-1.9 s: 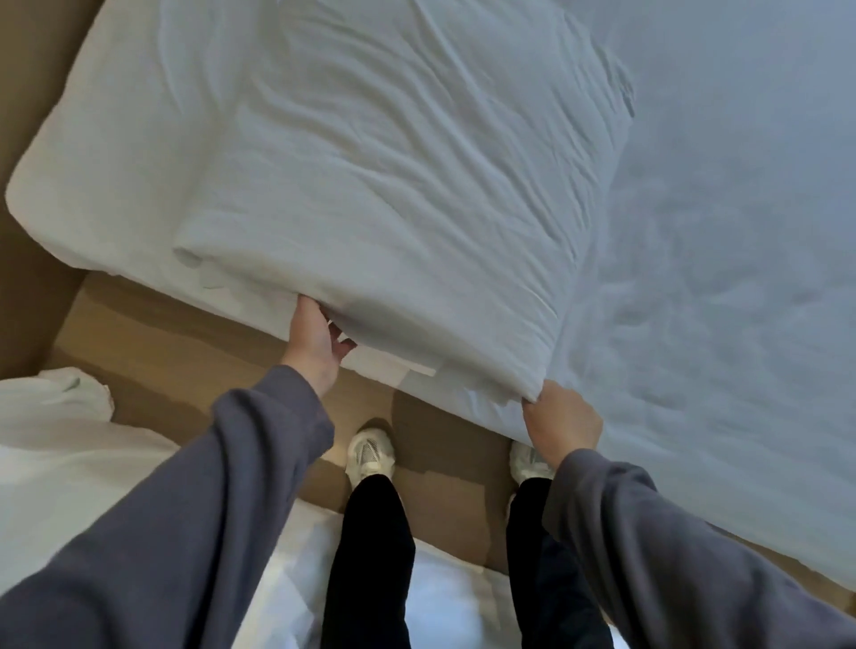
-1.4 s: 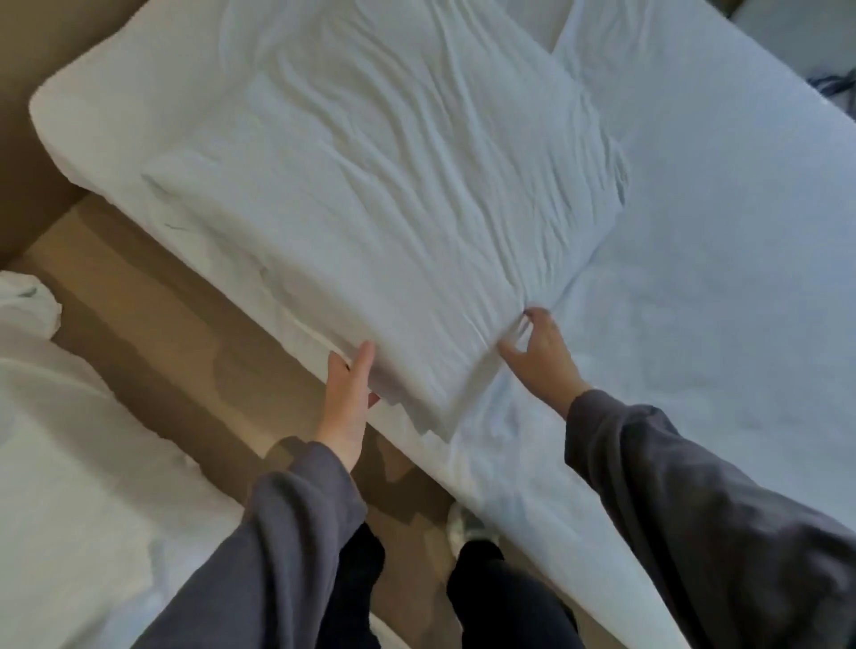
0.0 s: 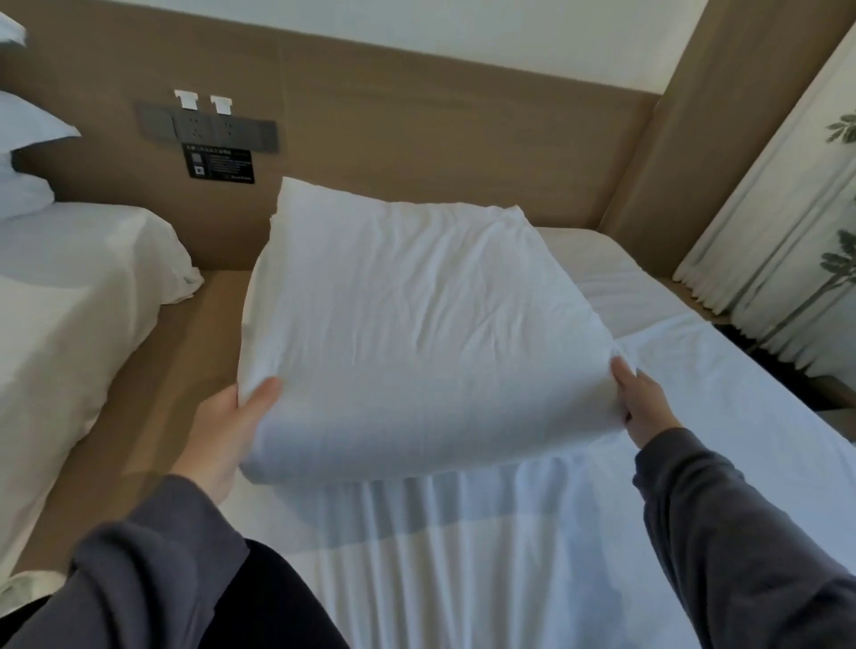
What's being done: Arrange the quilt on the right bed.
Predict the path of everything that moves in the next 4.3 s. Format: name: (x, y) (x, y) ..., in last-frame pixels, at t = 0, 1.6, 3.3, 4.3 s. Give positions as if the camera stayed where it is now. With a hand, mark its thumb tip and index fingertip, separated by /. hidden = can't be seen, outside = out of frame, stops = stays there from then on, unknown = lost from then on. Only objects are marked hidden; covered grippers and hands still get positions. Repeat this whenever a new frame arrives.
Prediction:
folded white quilt: (421, 335) (418, 320) (392, 276) (393, 272)
left hand: (280, 377)/(281, 389) (252, 264)/(249, 287) (252, 202)/(258, 211) (276, 185)/(273, 211)
right hand: (608, 360)/(604, 370) (582, 285)/(579, 306) (519, 209)/(528, 227) (519, 206)/(532, 231)

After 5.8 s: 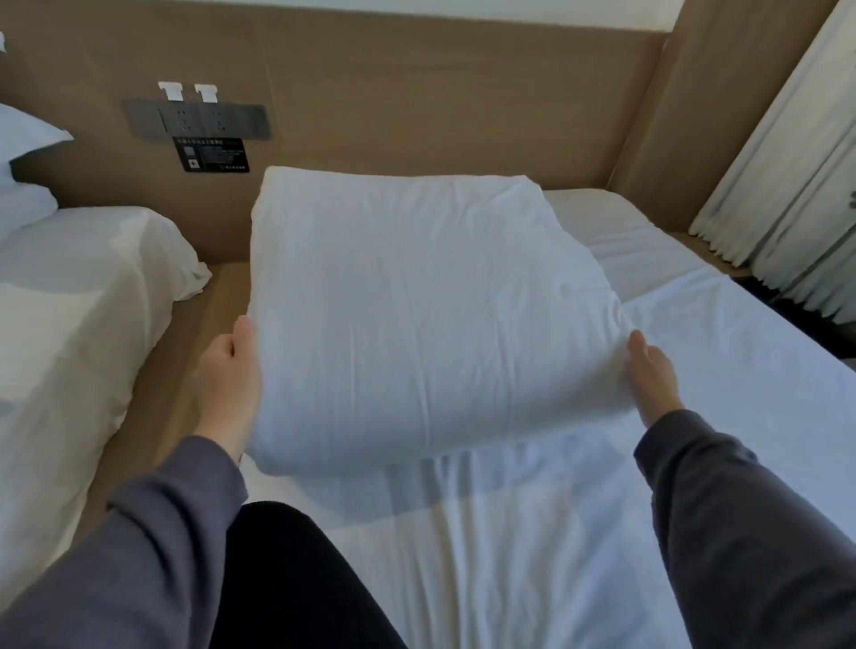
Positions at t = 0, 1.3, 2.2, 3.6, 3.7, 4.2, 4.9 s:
folded white quilt: (428, 314) (372, 292) (409, 256) (423, 321) (429, 296) (471, 192) (477, 217)
left hand: (239, 319)/(263, 353) (359, 206)/(360, 191) (371, 213)/(366, 224) (416, 212)/(407, 227) (423, 184)/(416, 203) (454, 94)/(439, 100) (449, 153)/(460, 147)
right hand: (635, 331)/(623, 353) (391, 212)/(396, 196) (406, 244)/(436, 239) (478, 310)/(480, 359) (480, 272)/(480, 316) (514, 137)/(519, 175) (457, 167)/(482, 166)

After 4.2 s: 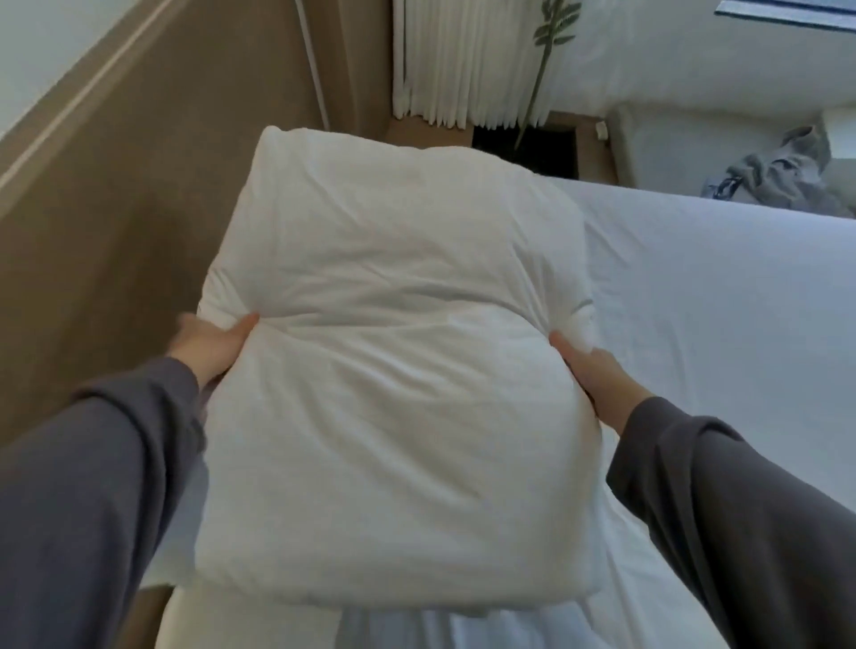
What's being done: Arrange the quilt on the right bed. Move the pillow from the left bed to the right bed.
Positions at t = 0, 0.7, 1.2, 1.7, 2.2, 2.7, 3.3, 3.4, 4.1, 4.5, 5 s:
folded white quilt: (399, 361) (357, 344) stops
left hand: (260, 308)/(198, 321) (327, 362)/(302, 329) (287, 382)/(262, 356) (360, 540)/(319, 500) outside unknown
right hand: (548, 332)/(566, 349) (386, 373)/(399, 334) (453, 384)/(468, 351) (444, 542)/(442, 478) outside unknown

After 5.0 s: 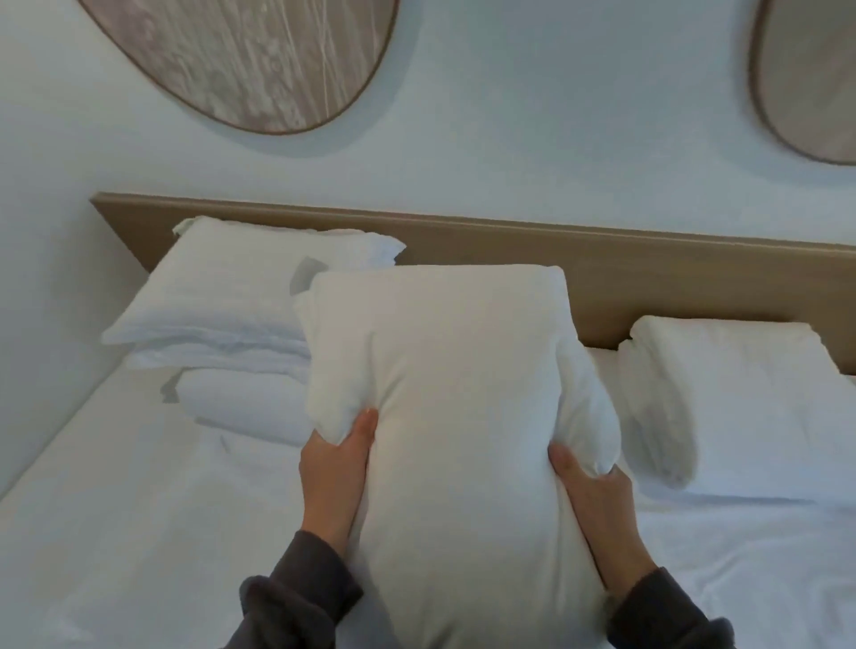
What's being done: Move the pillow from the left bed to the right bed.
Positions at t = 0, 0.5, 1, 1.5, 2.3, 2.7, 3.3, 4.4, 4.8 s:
plain white pillow: (461, 455) (588, 394) (652, 344) (703, 339) (820, 322) (753, 371) (747, 349) (722, 367) (722, 367)
left hand: (370, 408)/(356, 408) (517, 329)/(492, 327) (613, 268)/(596, 268) (692, 255)/(669, 261) outside/(820, 240) (736, 333)/(721, 316) (760, 279)/(748, 282) (730, 362)/(746, 344) (736, 346)/(749, 329)
right hand: (550, 444)/(562, 452) (683, 404)/(694, 413) (750, 372)/(746, 387) (798, 379)/(793, 390) outside (794, 383)/(811, 420) (826, 372)/(817, 382) (755, 360)/(781, 355) (775, 338)/(796, 334)

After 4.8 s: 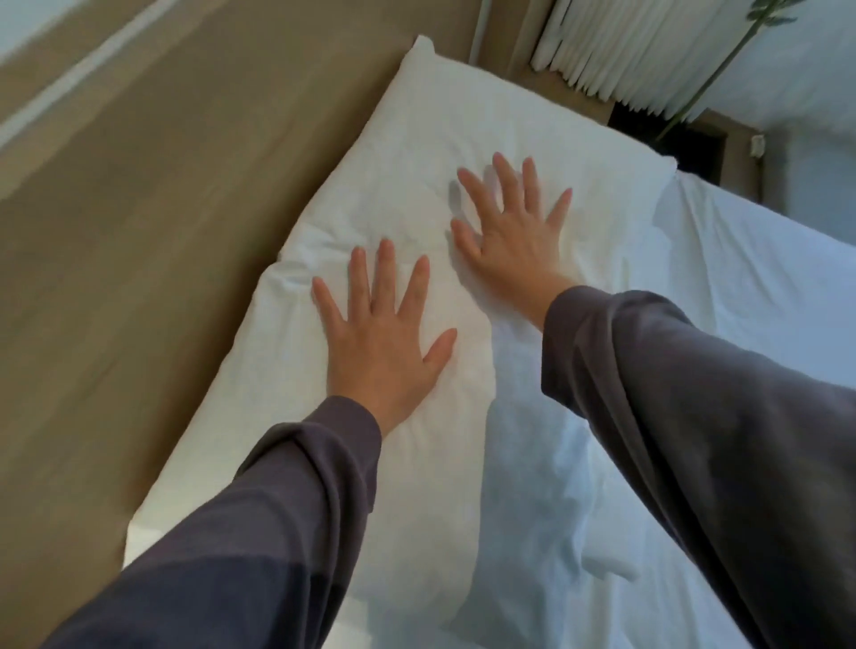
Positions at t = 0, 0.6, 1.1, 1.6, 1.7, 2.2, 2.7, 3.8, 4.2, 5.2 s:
left hand: (447, 323)/(413, 254) (369, 302)/(323, 252) (407, 467)/(375, 399) outside outside unknown
right hand: (457, 219)/(464, 171) (549, 230)/(580, 188) (537, 434)/(540, 368) outside/(636, 601) outside unknown

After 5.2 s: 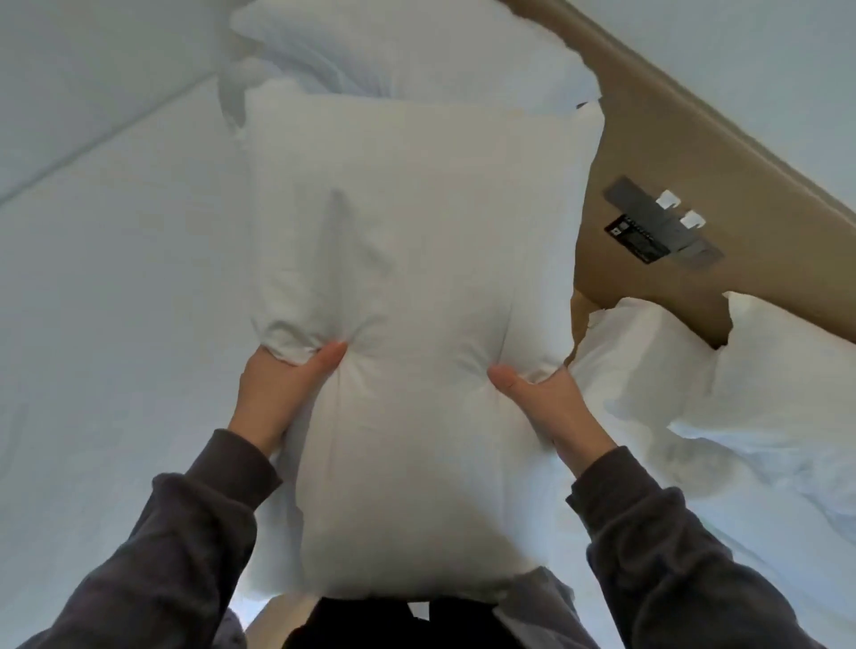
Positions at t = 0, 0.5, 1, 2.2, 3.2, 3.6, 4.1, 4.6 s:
white pillow with flanged edges: (421, 348) (702, 322) outside outside outside outside outside outside
left hand: (346, 341)/(322, 340) (620, 278)/(580, 275) (800, 241)/(768, 231) outside outside outside outside outside
right hand: (488, 374)/(497, 358) (732, 379)/(713, 369) outside outside outside outside/(844, 521) (813, 536)/(791, 550) (791, 510)/(780, 537)

